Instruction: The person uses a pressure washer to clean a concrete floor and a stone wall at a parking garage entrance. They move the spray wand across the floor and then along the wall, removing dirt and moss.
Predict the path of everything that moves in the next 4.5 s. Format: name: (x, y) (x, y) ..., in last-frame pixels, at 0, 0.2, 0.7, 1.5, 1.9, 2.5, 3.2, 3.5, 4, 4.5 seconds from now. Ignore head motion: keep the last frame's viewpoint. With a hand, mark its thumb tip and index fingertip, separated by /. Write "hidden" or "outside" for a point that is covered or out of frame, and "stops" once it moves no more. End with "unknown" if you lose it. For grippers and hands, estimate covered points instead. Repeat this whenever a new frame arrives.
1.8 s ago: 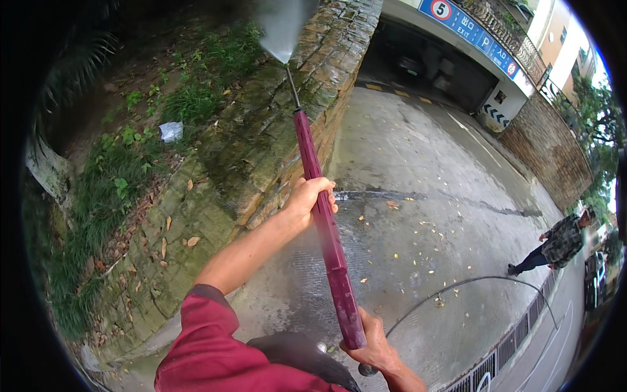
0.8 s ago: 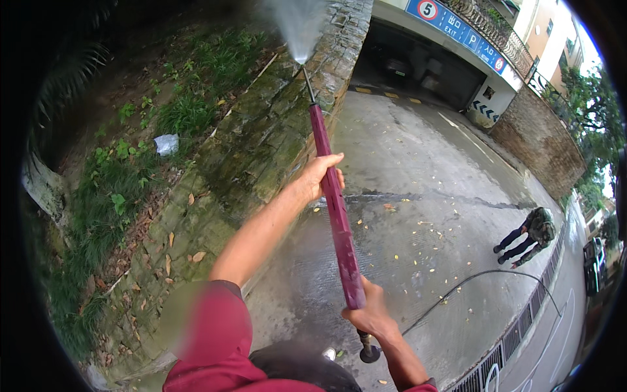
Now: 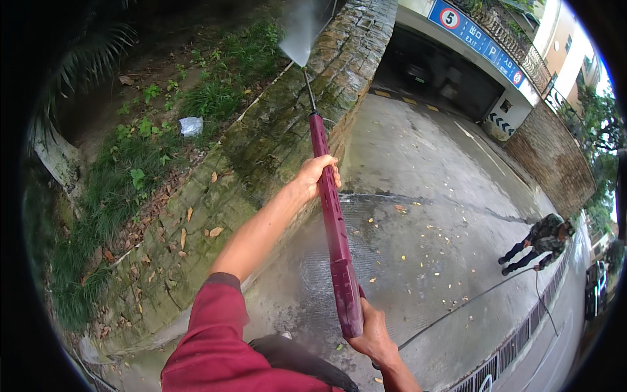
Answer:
maroon pressure washer spray wand: (333, 218) (349, 249) (341, 249) (331, 256) (328, 237) (331, 195) (305, 166) (297, 155) (351, 227) (377, 331)
left hand: (336, 161)/(335, 165) (351, 196)/(348, 202) (344, 189)/(341, 196) (333, 190)/(329, 197) (329, 166)/(327, 175) (341, 135)/(338, 143) (320, 114)/(316, 123) (309, 105)/(306, 112) (357, 171)/(354, 176) (378, 270)/(373, 277)
right hand: (346, 324)/(351, 309) (365, 363)/(368, 348) (350, 361)/(354, 349) (344, 370)/(348, 358) (337, 348)/(343, 333) (331, 307)/(332, 288) (294, 259)/(302, 247) (297, 243)/(302, 230) (353, 337)/(357, 321) outside

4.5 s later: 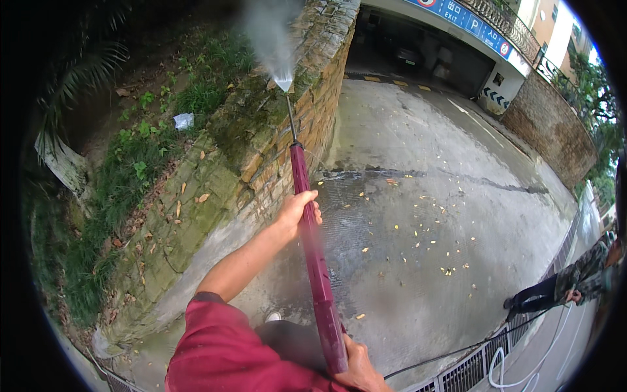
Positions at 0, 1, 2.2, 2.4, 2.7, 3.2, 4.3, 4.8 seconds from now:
maroon pressure washer spray wand: (312, 245) (267, 240) (264, 242) (274, 285) (280, 321) (264, 296) (252, 285) (240, 286)
left hand: (316, 192)/(313, 200) (284, 198)/(281, 207) (281, 201)/(280, 209) (286, 248)/(284, 255) (292, 282)/(289, 288) (281, 250)/(279, 256) (265, 239)/(263, 248) (252, 243)/(250, 248)
right hand: (328, 356)/(332, 340) (250, 347)/(259, 338) (254, 353)/(261, 341) (275, 391)/(281, 379) outside outside/(261, 385) (254, 388)/(259, 378) (250, 388)/(254, 375)

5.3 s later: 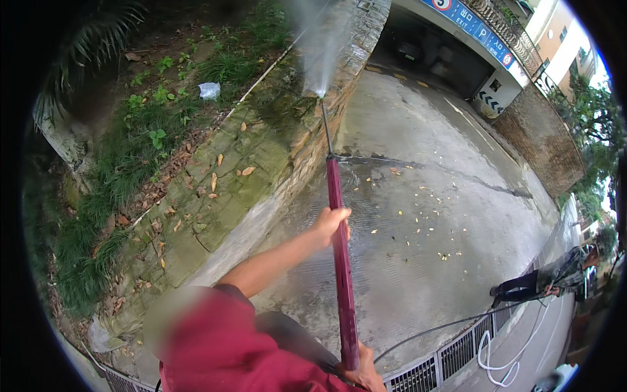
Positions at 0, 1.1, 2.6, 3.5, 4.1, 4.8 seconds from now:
maroon pressure washer spray wand: (341, 253) (300, 188) (261, 259) (305, 317) (310, 343) (276, 324)
left hand: (350, 212)/(347, 219) (310, 138)/(307, 145) (271, 201)/(269, 208) (313, 271)/(311, 280) (322, 295)/(319, 298) (293, 277)/(290, 284)
right hand: (340, 357)/(341, 342) (299, 287)/(305, 268) (275, 360)/(278, 347) outside outside outside

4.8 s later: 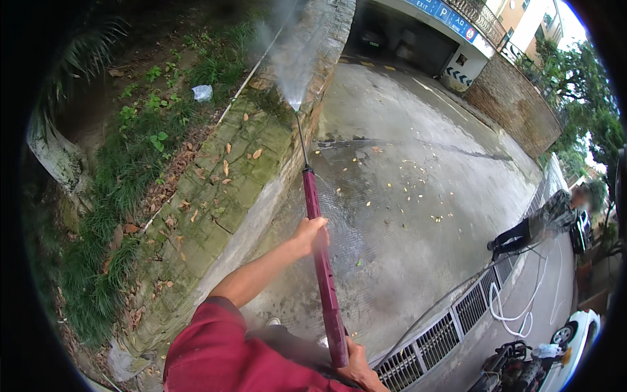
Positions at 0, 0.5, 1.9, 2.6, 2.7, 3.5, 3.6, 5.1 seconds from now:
maroon pressure washer spray wand: (322, 260) (338, 187) (302, 88) (289, 125) (296, 147) (322, 292) (313, 282) (271, 269)
left hand: (326, 218)/(324, 225) (346, 166)/(344, 160) (306, 78)/(309, 77) (287, 103)/(295, 109) (292, 124)/(301, 132) (319, 243)/(321, 249) (306, 226)/(313, 236) (271, 215)/(277, 225)
right hand: (331, 354)/(335, 342) (328, 278)/(333, 265) (303, 141)/(306, 133) (296, 197)/(300, 186) (304, 235)/(307, 221) (343, 388)/(346, 373) (328, 381)/(332, 367) (292, 378)/(294, 364)

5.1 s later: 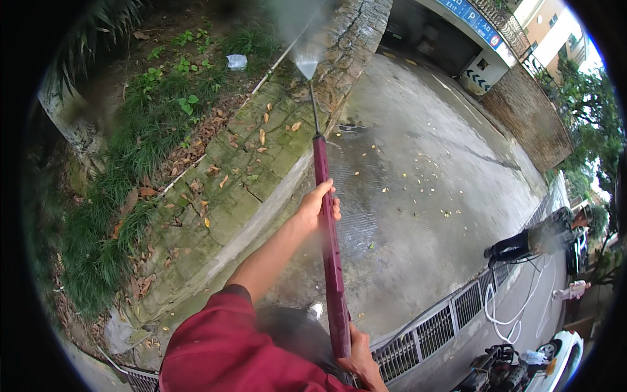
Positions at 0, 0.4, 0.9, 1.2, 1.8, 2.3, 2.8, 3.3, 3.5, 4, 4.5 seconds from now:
maroon pressure washer spray wand: (328, 233) (339, 267) (346, 254) (357, 248) (363, 250) (326, 268) (318, 263) (313, 244) (305, 267) (300, 284) (328, 293)
left hand: (331, 181)/(333, 193) (341, 222)/(342, 229) (349, 211)/(350, 221) (364, 204)/(364, 212) (372, 207)/(370, 216) (326, 220)/(329, 228) (317, 213)/(321, 223) (307, 191)/(314, 202) (299, 210)/(306, 220) (293, 230)/(302, 239) (321, 241)/(327, 249)
right hand: (336, 346)/(338, 331) (350, 366)/(349, 354) (349, 353)/(350, 342) (354, 354)/(356, 344) (349, 355)/(354, 348) (345, 365)/(348, 351) (332, 357)/(335, 342) (326, 348)/(329, 331) (320, 359)/(325, 343) (317, 374)/(321, 356) (347, 385)/(349, 370)

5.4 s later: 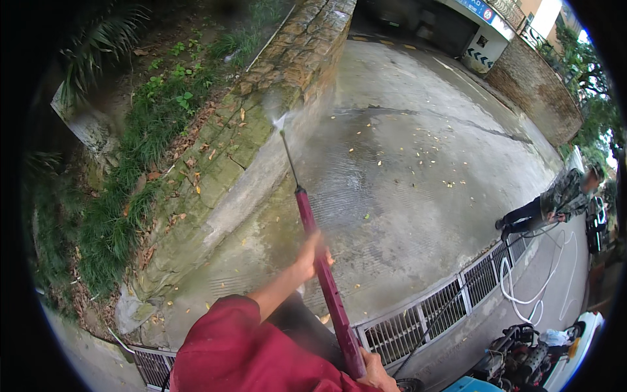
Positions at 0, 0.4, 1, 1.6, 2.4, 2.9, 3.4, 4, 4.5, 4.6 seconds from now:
maroon pressure washer spray wand: (324, 276) (350, 240) (385, 196) (418, 167) (413, 219) (403, 227) (382, 254) (329, 295) (371, 259) (361, 269)
left hand: (319, 228)/(323, 238) (342, 199)/(347, 209) (375, 157)/(376, 169) (405, 126)/(405, 137) (401, 200)/(399, 203) (398, 204)/(392, 205) (372, 225)/(369, 228) (316, 266)/(312, 270) (361, 224)/(358, 227) (350, 234)/(345, 236)
right hand: (349, 366)/(352, 354) (378, 339)/(378, 327) (403, 292)/(401, 278) (438, 240)/(435, 231) (467, 282)/(455, 273) (451, 301)/(444, 291) (431, 336)/(423, 319) (410, 365)/(400, 348) (422, 350)/(416, 331) (420, 352)/(415, 335)

